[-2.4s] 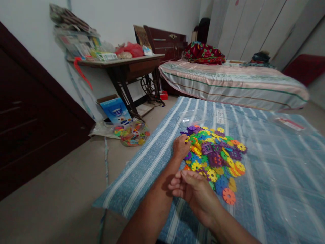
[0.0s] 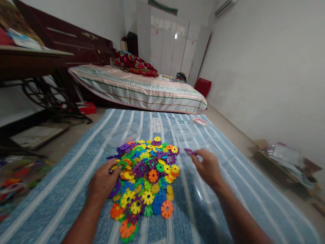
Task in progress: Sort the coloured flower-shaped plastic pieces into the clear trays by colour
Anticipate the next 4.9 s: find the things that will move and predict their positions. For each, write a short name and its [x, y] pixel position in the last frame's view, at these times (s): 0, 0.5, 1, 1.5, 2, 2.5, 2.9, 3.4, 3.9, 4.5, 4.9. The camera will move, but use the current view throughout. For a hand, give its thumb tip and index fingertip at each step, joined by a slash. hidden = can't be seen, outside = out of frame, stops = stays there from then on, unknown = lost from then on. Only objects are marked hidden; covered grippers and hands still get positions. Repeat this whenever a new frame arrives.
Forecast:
purple square plastic piece: [190, 152] [204, 152] [216, 153] stops
small yellow flower pieces: [170, 192] [170, 192] [170, 192] [171, 191] [176, 198] [216, 192] stops
orange flower piece: [167, 209] [167, 209] [167, 209] [167, 209] [167, 209] [167, 209] [168, 217] [167, 218] [166, 222] [173, 175] [176, 135]
right hand: [192, 155]/[192, 158] [204, 156]/[204, 157] [175, 201]/[173, 204] [171, 198]/[170, 197] [180, 196]/[178, 202] [189, 199]/[187, 202] [167, 219]/[168, 216] [169, 219]/[168, 219] [171, 218]/[167, 224] [177, 168]/[176, 174] [183, 123]/[182, 124]

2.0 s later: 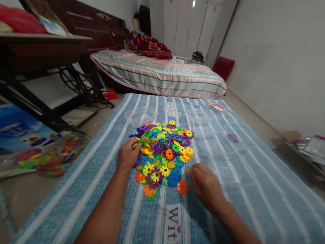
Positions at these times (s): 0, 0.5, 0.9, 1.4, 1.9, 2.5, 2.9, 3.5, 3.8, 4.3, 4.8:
small yellow flower pieces: [188, 172] [230, 172] stops
orange flower piece: [182, 187] [182, 187] [180, 186] [180, 187] [179, 190] [186, 152] [190, 116] stops
large yellow flower piece: hidden hidden hidden hidden hidden hidden [188, 152] [184, 151] [182, 150] [189, 149] [218, 146]
right hand: [192, 171]/[190, 176] [201, 174]/[199, 177] [179, 188]/[180, 185] [181, 188]/[180, 188] [183, 187]/[179, 191] [190, 147]/[189, 153] [198, 105]/[197, 106] [182, 154]/[181, 152] [184, 154]/[182, 153] [193, 146]/[192, 152] [224, 148]/[222, 150]

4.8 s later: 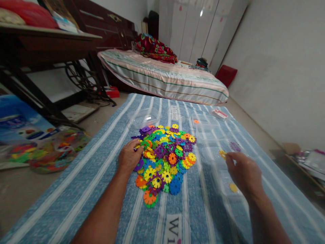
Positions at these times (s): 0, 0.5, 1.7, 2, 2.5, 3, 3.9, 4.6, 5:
large yellow flower piece: [222, 154] hidden [229, 189] stops
blue flower piece: [175, 185] [175, 185] [178, 184] [178, 184] [216, 150] [221, 152] stops
blue flower piece: hidden hidden hidden hidden [180, 184] [180, 183] [180, 185] [181, 184] [197, 164]
right hand: [229, 157]/[226, 159] [203, 178]/[201, 179] [183, 187]/[179, 185] [183, 185]/[180, 190] [211, 157]/[208, 154] [182, 190]/[181, 185] [185, 183]/[185, 187] [183, 190]/[183, 189] [201, 164]/[200, 168]

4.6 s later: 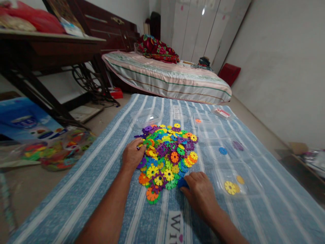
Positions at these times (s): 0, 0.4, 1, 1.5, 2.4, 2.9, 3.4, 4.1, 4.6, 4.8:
blue flower piece: [183, 182] [198, 163] [220, 149] stops
green flower piece: hidden hidden hidden hidden [180, 152] [208, 132] [214, 137] stops
right hand: [184, 188]/[185, 187] [202, 162]/[201, 166] [189, 168]/[188, 172] [185, 174]/[185, 178] [181, 154]/[180, 159] [205, 132]/[205, 134] [188, 160]/[187, 162] [188, 176]/[181, 164] [191, 172]/[182, 167] [192, 172]/[183, 168]

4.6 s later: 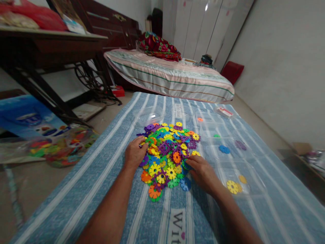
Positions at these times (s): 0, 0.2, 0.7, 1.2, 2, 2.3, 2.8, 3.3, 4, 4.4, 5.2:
green flower piece: [186, 165] [186, 165] [186, 161] [189, 160] [216, 134] stops
small blue flower piece: hidden hidden hidden hidden [189, 164] [191, 163] [202, 160] [220, 147] stops
small yellow flower piece: hidden hidden hidden hidden hidden hidden [181, 174] [181, 174] [190, 165] [227, 176] [229, 171]
right hand: [193, 171]/[184, 165] [194, 170]/[185, 167] [193, 164]/[184, 161] [191, 162]/[187, 165] [202, 146]/[200, 145] [192, 166]/[190, 165] [202, 159]/[201, 161] [189, 173]/[187, 171] [194, 169]/[189, 174] [221, 169]/[217, 169] [162, 176]/[163, 172]

